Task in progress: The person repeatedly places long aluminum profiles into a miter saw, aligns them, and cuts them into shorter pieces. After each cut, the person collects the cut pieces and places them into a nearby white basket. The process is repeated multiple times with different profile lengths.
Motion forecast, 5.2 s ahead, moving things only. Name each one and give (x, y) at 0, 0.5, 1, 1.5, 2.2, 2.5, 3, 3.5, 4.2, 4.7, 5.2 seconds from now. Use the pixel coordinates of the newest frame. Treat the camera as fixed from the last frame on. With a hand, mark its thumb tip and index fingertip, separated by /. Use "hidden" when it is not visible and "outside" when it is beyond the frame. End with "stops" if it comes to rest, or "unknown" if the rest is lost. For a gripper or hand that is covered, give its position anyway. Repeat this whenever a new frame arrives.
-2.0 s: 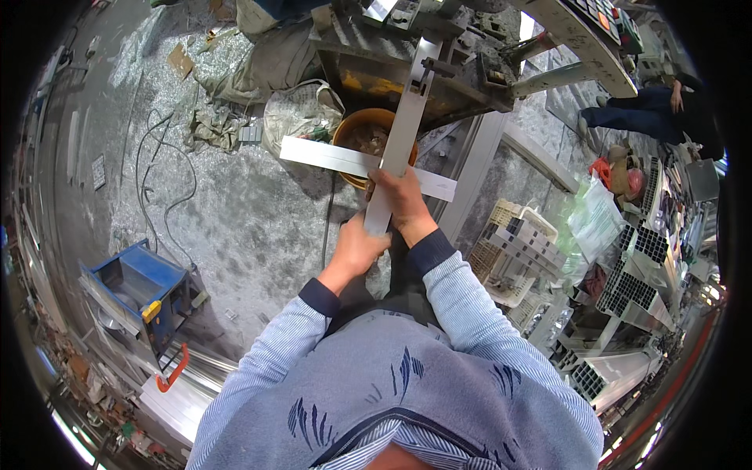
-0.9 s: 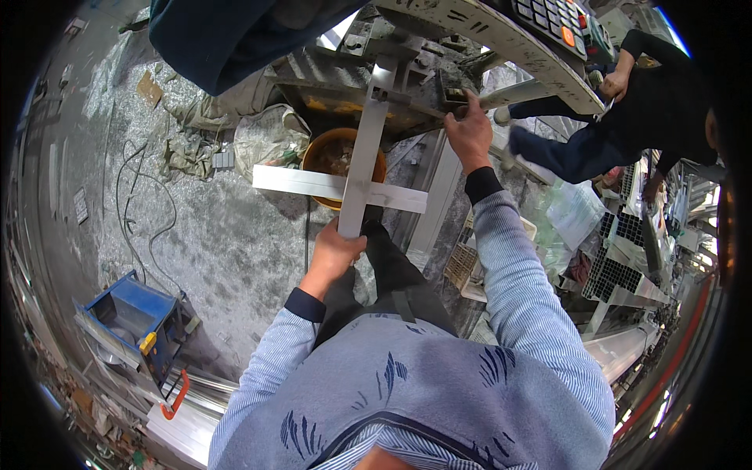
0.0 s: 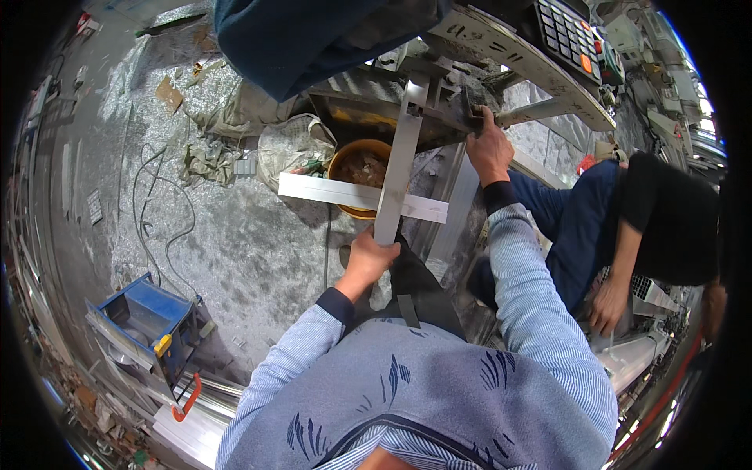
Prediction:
aluminum tube with square punched holes: (402, 155) (402, 158) (401, 157) (401, 158) (398, 171) (390, 206) (390, 197) (393, 183) (395, 181) (396, 187) (398, 188)
left hand: (395, 244)/(386, 237) (398, 244)/(390, 239) (397, 243)/(390, 239) (396, 243)/(388, 235) (388, 265)/(379, 258) (376, 312)/(367, 301) (378, 298)/(369, 289) (379, 294)/(371, 287) (382, 293)/(374, 285) stops
right hand: (471, 133)/(484, 106) (398, 123)/(394, 127) (394, 124)/(392, 129) (392, 123)/(391, 129) (389, 150)/(386, 153) (376, 206)/(374, 202) (378, 183)/(376, 182) (458, 138)/(474, 117) (475, 132)/(482, 104) (397, 120)/(395, 120) (396, 116)/(394, 120)

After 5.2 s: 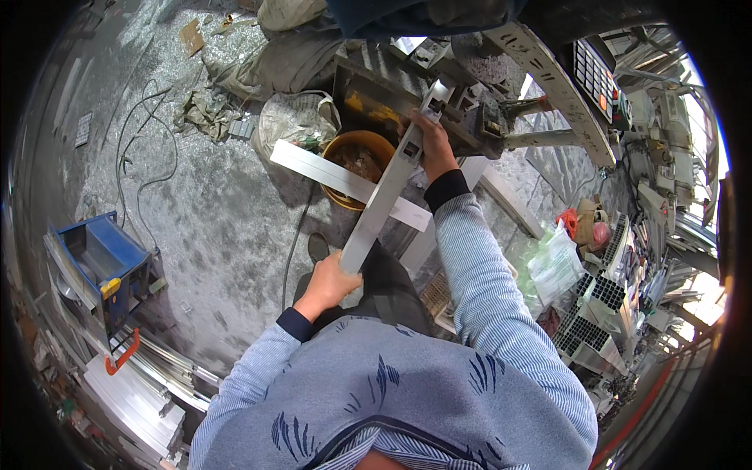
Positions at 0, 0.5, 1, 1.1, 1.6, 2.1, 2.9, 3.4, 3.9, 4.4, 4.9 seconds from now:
aluminum tube with square punched holes: (396, 177) (395, 178) (396, 176) (394, 180) (335, 217) (424, 55) (385, 101) (165, 272) (381, 220) (365, 202) (370, 194)
left hand: (358, 276)/(348, 266) (358, 276)/(349, 265) (359, 274)/(349, 265) (356, 281)/(347, 270) (274, 349)/(270, 331) (345, 211)/(343, 214) (288, 262)/(297, 280) (112, 338)/(105, 315) (276, 314)/(267, 298) (306, 322)/(293, 309) (314, 313)/(303, 302)
right hand: (413, 111)/(409, 115) (414, 112)/(408, 115) (416, 111)/(413, 114) (413, 119)/(408, 124) (310, 282)/(307, 229) (403, 79)/(450, 48) (396, 158)/(374, 108) (260, 255)/(260, 235) (382, 220)/(381, 205) (388, 163)/(383, 157) (399, 138)/(416, 120)

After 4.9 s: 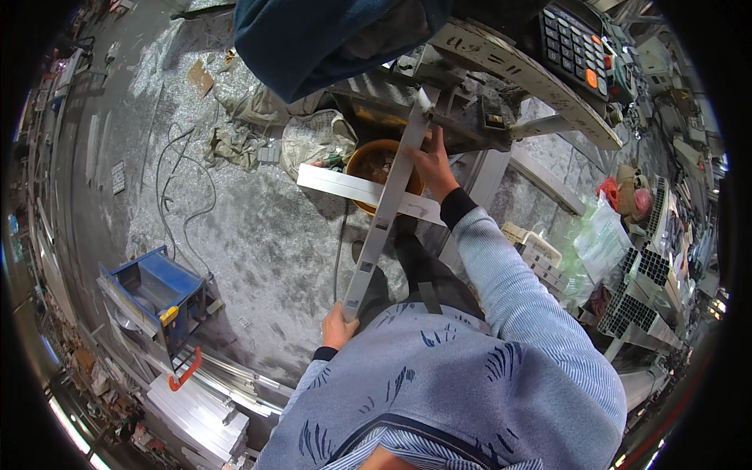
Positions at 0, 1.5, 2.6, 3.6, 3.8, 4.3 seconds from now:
aluminum tube with square punched holes: (389, 206) (405, 181) (408, 168) stops
left hand: (355, 320)/(343, 311) (381, 275)/(368, 270) (398, 244)/(381, 233) (404, 244)/(388, 224) (405, 245)/(397, 230) (403, 242)/(396, 226)
right hand: (404, 149)/(420, 126) (453, 169)/(457, 153) (496, 138)/(500, 116) (416, 124)/(411, 126) (412, 120)/(406, 128) (410, 120)/(408, 127)

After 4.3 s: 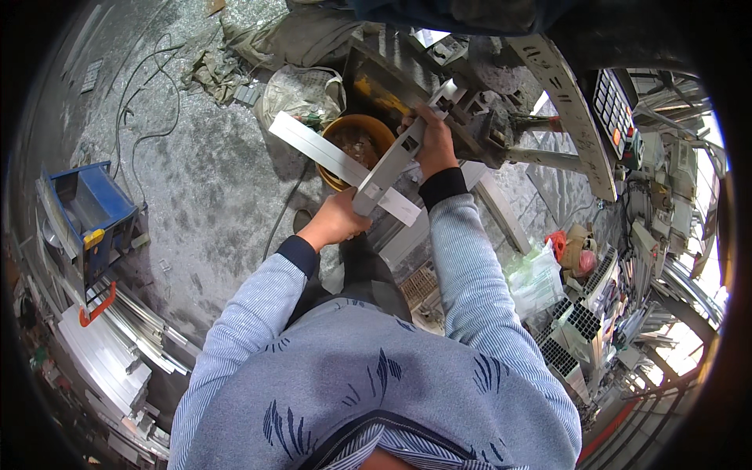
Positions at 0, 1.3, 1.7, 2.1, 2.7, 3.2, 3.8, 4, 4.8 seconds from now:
aluminum tube with square punched holes: (404, 148) (407, 150) (407, 150) (388, 178) (385, 177) (388, 170) stops
left hand: (368, 221)/(364, 203) (369, 218)/(362, 199) (366, 226)/(355, 212) (324, 281)/(315, 270) (334, 266)/(325, 252) stops
right hand: (419, 104)/(414, 110) (422, 106)/(417, 113) (417, 117)/(409, 126) (365, 174)/(364, 177) (385, 149)/(381, 152) (487, 153)/(509, 138) (473, 159)/(496, 140) (420, 146)/(445, 132) (411, 113)/(413, 116)

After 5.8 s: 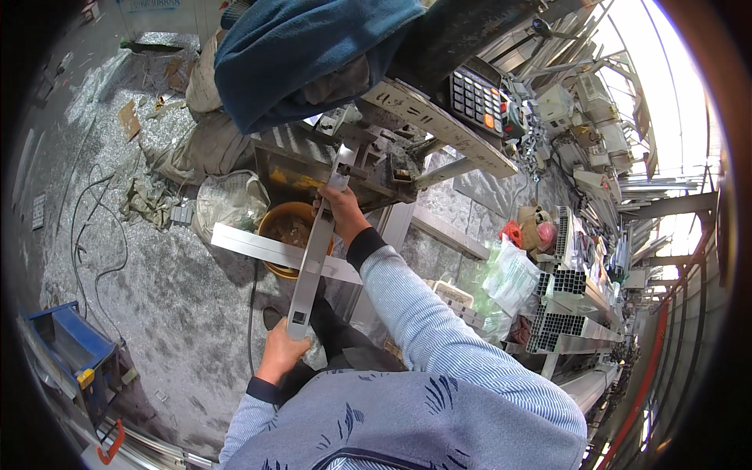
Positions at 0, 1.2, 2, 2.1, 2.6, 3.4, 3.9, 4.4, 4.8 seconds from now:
aluminum tube with square punched holes: (320, 237) (305, 153) (505, 341) (514, 356) (470, 368) (444, 326) stops
plain aluminum tube: (288, 250) (288, 250) (288, 250) (288, 250) (288, 250) (288, 250) (288, 250) (292, 258) (304, 244)
left hand: (306, 339)/(297, 332) (286, 337)/(277, 303) (206, 336)/(207, 331) (206, 330)/(207, 325) (252, 311)/(248, 306) (243, 349)/(240, 348) (249, 361)/(247, 358) (261, 373)/(259, 369) (259, 371)/(256, 369)
right hand: (322, 187)/(323, 189) (284, 173)/(325, 123) (481, 340)/(486, 324) (469, 360)/(476, 352) (439, 368)/(442, 373) (431, 325)/(433, 337) (421, 333)/(420, 334) (349, 267)/(353, 260) (367, 251)/(364, 257)

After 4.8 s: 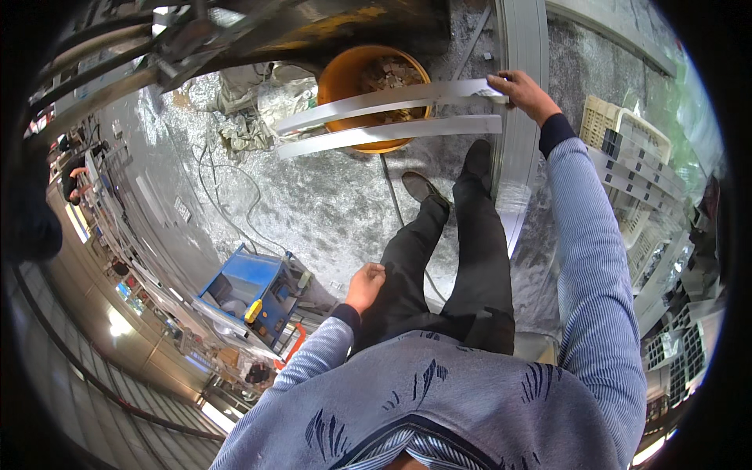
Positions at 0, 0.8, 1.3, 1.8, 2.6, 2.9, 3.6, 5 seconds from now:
plain aluminum tube: (388, 100) (269, 232) (258, 223) (353, 194) (352, 144) (347, 149) (333, 163) (298, 66)
left hand: (382, 274)/(381, 269) (296, 253)/(307, 231) (301, 278)/(291, 269) (357, 304)/(342, 283) (392, 285)/(378, 279) (389, 305)/(367, 295) (372, 334)/(344, 315) (312, 133)/(282, 128)
right hand: (487, 77)/(490, 85) (379, 273)/(359, 257) (328, 288)/(306, 260) (340, 158)/(343, 128) (296, 52)/(298, 25) (297, 60)/(296, 36) (284, 72)/(288, 41) (434, 148)/(427, 125)

